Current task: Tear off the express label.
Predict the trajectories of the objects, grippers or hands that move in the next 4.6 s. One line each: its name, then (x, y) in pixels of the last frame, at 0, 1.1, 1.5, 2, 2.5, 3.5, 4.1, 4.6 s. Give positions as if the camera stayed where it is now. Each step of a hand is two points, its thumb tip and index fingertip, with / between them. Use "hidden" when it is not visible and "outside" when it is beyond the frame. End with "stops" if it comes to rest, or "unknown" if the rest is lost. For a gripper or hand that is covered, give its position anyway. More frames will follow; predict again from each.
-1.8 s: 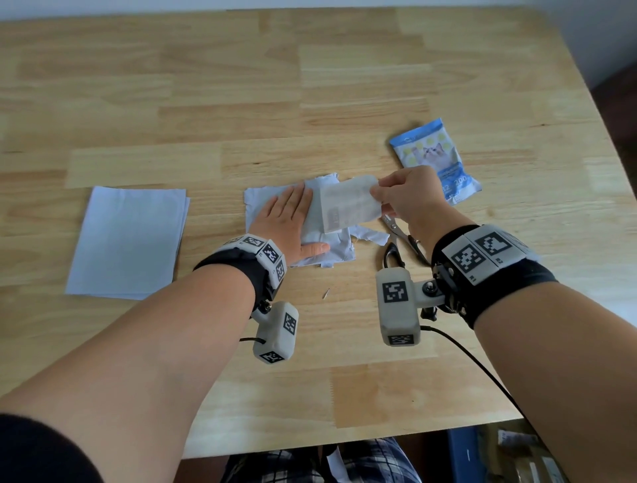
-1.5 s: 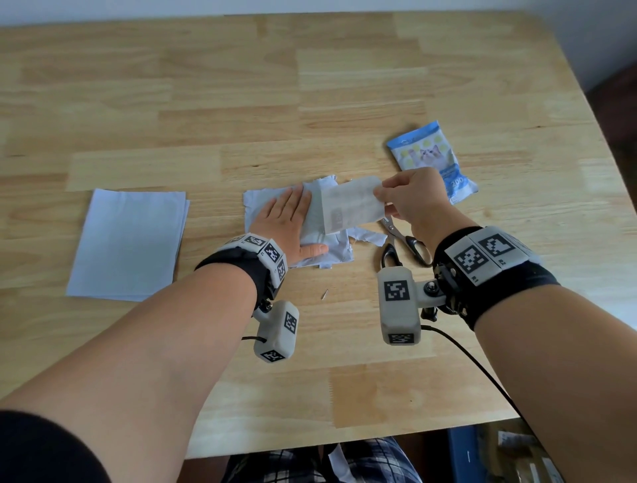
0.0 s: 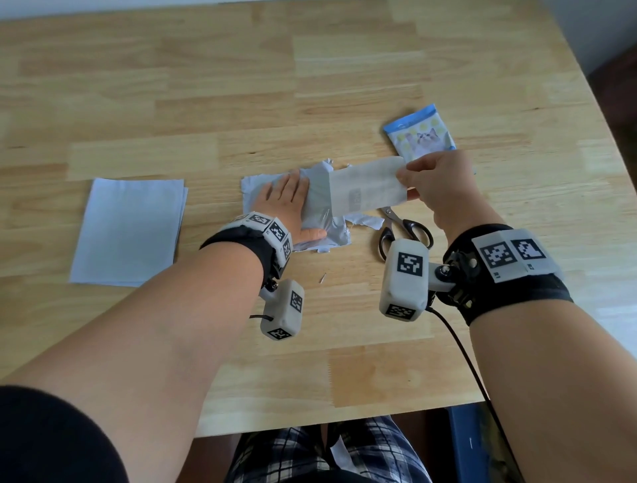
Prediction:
white express shipping label: (368, 186) (402, 157) (382, 153) (366, 143) (304, 184) (305, 383) (283, 437) (283, 436)
cut-open white mailer with ragged edges: (297, 206) (280, 195) (284, 188) (279, 198) stops
left hand: (327, 229)/(304, 176) (345, 215)/(313, 158) (342, 221)/(318, 150) (331, 164)/(339, 156) (293, 166)/(291, 173) (288, 388)/(286, 356) (266, 415)/(257, 414) (267, 412)/(256, 408)
right hand: (398, 173)/(401, 171) (434, 147)/(434, 145) (419, 146)/(421, 143) (372, 142)/(374, 140) (303, 195)/(317, 159) (318, 374)/(310, 361) (295, 423)/(290, 407) (295, 421)/(290, 401)

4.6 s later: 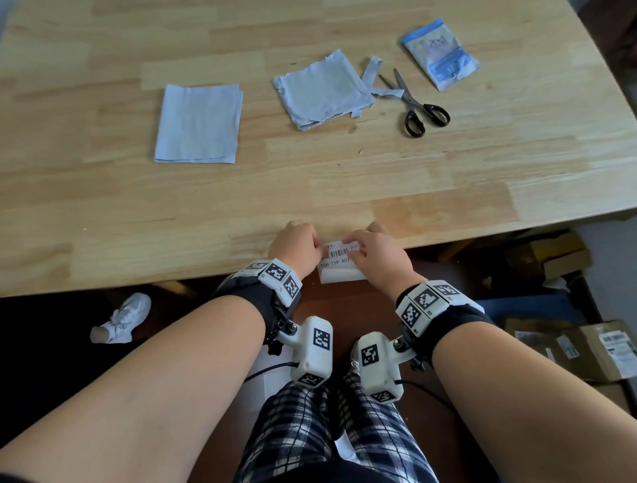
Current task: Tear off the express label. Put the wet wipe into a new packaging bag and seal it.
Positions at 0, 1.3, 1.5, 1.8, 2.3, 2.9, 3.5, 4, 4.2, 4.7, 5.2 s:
new white mailer bag: (199, 124) (199, 124) (199, 124) (199, 124) (199, 124) (199, 119) (234, 96) (315, 48) (340, 52) (340, 30) (345, 47)
left hand: (326, 245)/(316, 245) (329, 260)/(314, 254) (330, 271)/(324, 237) (305, 264)/(314, 245) (273, 197)/(282, 192) (245, 135)/(221, 127) (237, 92)/(228, 107) (308, 16)/(301, 24) (346, 2)/(332, 18) (336, 2)/(339, 9) outside/(242, 5)
right hand: (350, 248)/(343, 239) (351, 278)/(357, 241) (352, 294)/(359, 242) (369, 277)/(356, 245) (367, 187)/(344, 165) (306, 122)/(298, 120) (269, 91)/(272, 104) (325, 25)/(320, 37) (324, 26)/(328, 28) (351, 4)/(349, 6) (439, 41)/(439, 54)

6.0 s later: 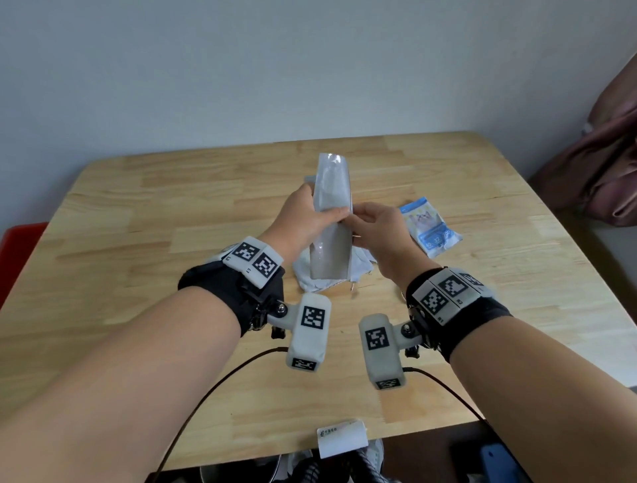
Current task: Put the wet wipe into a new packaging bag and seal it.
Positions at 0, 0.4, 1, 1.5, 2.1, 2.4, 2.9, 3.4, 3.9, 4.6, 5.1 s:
new white mailer bag: (330, 215) (335, 220) (340, 248) (360, 212) (402, 209) (371, 182) (385, 194) (373, 211) (364, 196) (377, 191) (410, 220)
blue and white wet wipe packet: (429, 227) (429, 227) (429, 227) (429, 227) (429, 227) (429, 227) (435, 214) (415, 177) (408, 224) (415, 211) (413, 213)
left hand: (349, 207)/(333, 193) (329, 206)/(321, 198) (335, 208)/(338, 189) (332, 201)/(345, 186) (362, 203)/(365, 190) (362, 203)/(365, 189) (376, 214)/(373, 197) (365, 213)/(357, 196) (356, 218)/(356, 202) (356, 226)/(371, 195) (395, 229)/(406, 198)
right hand: (341, 213)/(339, 215) (367, 211)/(366, 206) (361, 229)/(349, 206) (400, 221)/(385, 193) (419, 207)/(415, 202) (438, 214)/(443, 211) (446, 220)/(448, 219) (434, 178)/(442, 169) (423, 219)/(425, 207) (439, 203)/(430, 207) (430, 205)/(429, 202)

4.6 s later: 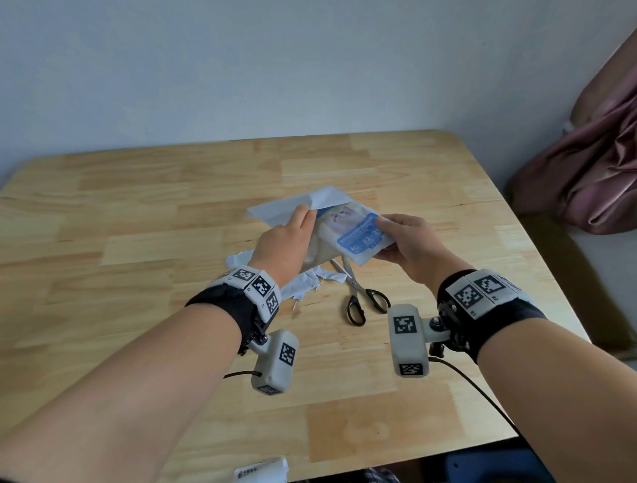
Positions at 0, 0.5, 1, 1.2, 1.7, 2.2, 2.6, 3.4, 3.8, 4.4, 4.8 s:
new white mailer bag: (304, 207) (335, 243) (336, 217) (331, 204) (344, 199) (340, 198) (342, 187) (336, 304) (328, 307) (326, 310) (324, 312)
blue and white wet wipe packet: (350, 229) (351, 230) (326, 215) hidden hidden hidden hidden hidden hidden hidden hidden
left hand: (289, 243)/(307, 209) (328, 248)/(342, 213) (315, 233)/(314, 197) (319, 216)/(310, 180) (301, 166)/(295, 149) (321, 179)/(314, 140) (311, 150)/(306, 155) (305, 273)/(311, 271) (291, 256)/(286, 266) (301, 253)/(307, 254) (303, 264)/(308, 260)
right hand: (376, 220)/(367, 224) (368, 221)/(369, 217) (367, 192)/(391, 182) (355, 183)/(361, 215) (358, 167)/(360, 178) (358, 146)/(354, 153) (399, 140)/(407, 132) (357, 266)/(356, 260) (352, 261)/(355, 261) (304, 260)/(304, 252) (306, 255)/(306, 256)

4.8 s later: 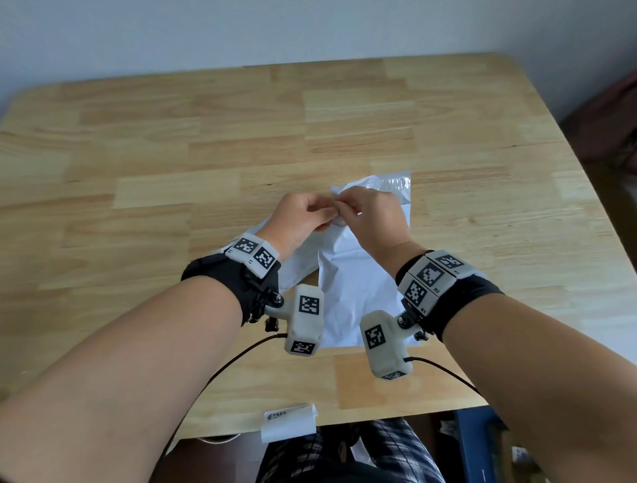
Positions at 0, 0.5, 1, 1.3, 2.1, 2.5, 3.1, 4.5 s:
new white mailer bag: (358, 264) (354, 263) (343, 264) (355, 266) (357, 265) (355, 264) (324, 268) (346, 292)
clear adhesive liner strip: (385, 184) (351, 192) hidden hidden (472, 158) hidden hidden (351, 213)
left hand: (336, 210)/(341, 206) (317, 208)/(318, 212) (288, 209)/(287, 219) (300, 209)/(296, 201) (299, 206)/(297, 212) (298, 204)/(297, 207) (262, 221)/(268, 220) (293, 291)/(307, 272)
right hand: (340, 200)/(338, 201) (354, 192)/(353, 196) (419, 174)/(415, 174) (443, 155)/(441, 158) (522, 151)/(521, 145) (455, 145)/(455, 145) (359, 189)/(351, 184) (368, 262)/(374, 253)

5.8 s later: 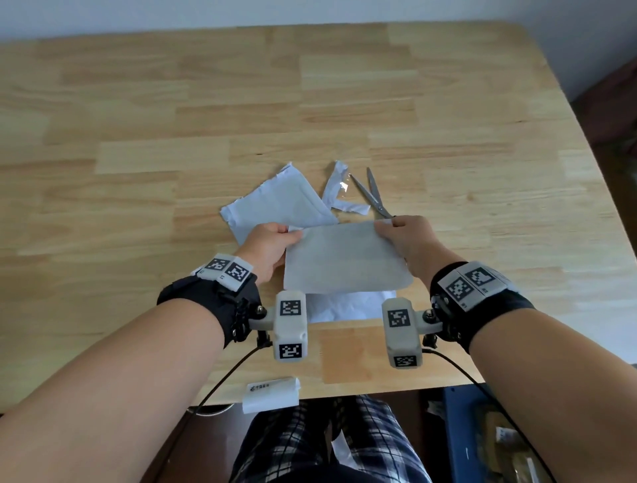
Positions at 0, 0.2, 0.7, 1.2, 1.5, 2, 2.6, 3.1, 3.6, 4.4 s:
new white mailer bag: (345, 270) (343, 266) (339, 249) (341, 261) (341, 264) (342, 269) (344, 272) (344, 279) (348, 285) (337, 281)
left hand: (302, 233)/(301, 237) (302, 230)/(298, 232) (301, 208)/(290, 204) (304, 231)/(300, 229) (305, 229)/(302, 231) (306, 263)/(304, 267) (310, 288)/(303, 296) (314, 291)/(291, 301) (321, 308)/(289, 300) (349, 339)/(338, 262)
right hand: (374, 223)/(376, 234) (375, 227)/(375, 230) (377, 207)/(380, 216) (372, 209)/(368, 219) (369, 247)/(369, 248) (375, 282)/(384, 295) (375, 295)/(402, 311) (372, 302)/(392, 314) (383, 303)/(395, 303) (408, 301)/(417, 271)

